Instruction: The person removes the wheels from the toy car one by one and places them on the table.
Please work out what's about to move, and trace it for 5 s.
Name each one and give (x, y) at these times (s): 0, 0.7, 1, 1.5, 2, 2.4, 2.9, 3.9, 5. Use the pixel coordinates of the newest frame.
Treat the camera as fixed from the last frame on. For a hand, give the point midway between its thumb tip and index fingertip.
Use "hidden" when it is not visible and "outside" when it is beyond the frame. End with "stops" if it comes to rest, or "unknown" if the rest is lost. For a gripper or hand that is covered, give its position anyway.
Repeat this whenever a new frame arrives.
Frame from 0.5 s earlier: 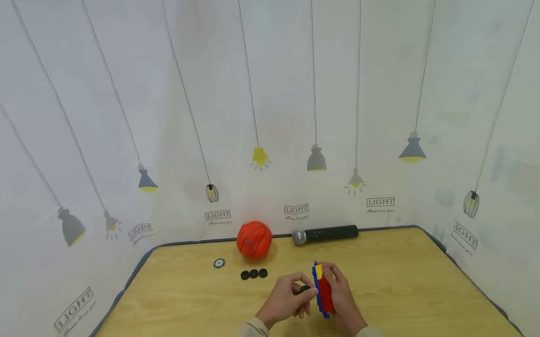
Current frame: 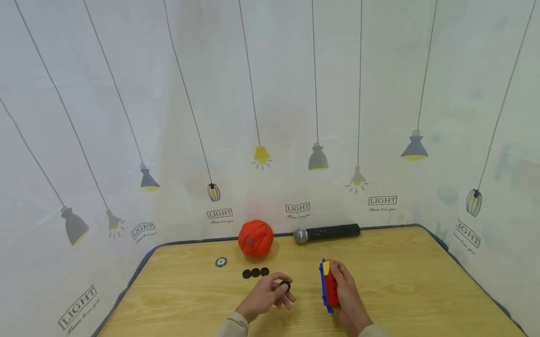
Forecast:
black toy wheel: (285, 286) (280, 292) (281, 294) (279, 293) (274, 284) (271, 276) (270, 265) (274, 269) (273, 270)
left hand: (291, 278) (285, 280) (288, 287) (284, 285) (280, 278) (276, 271) (273, 260) (276, 265) (275, 266)

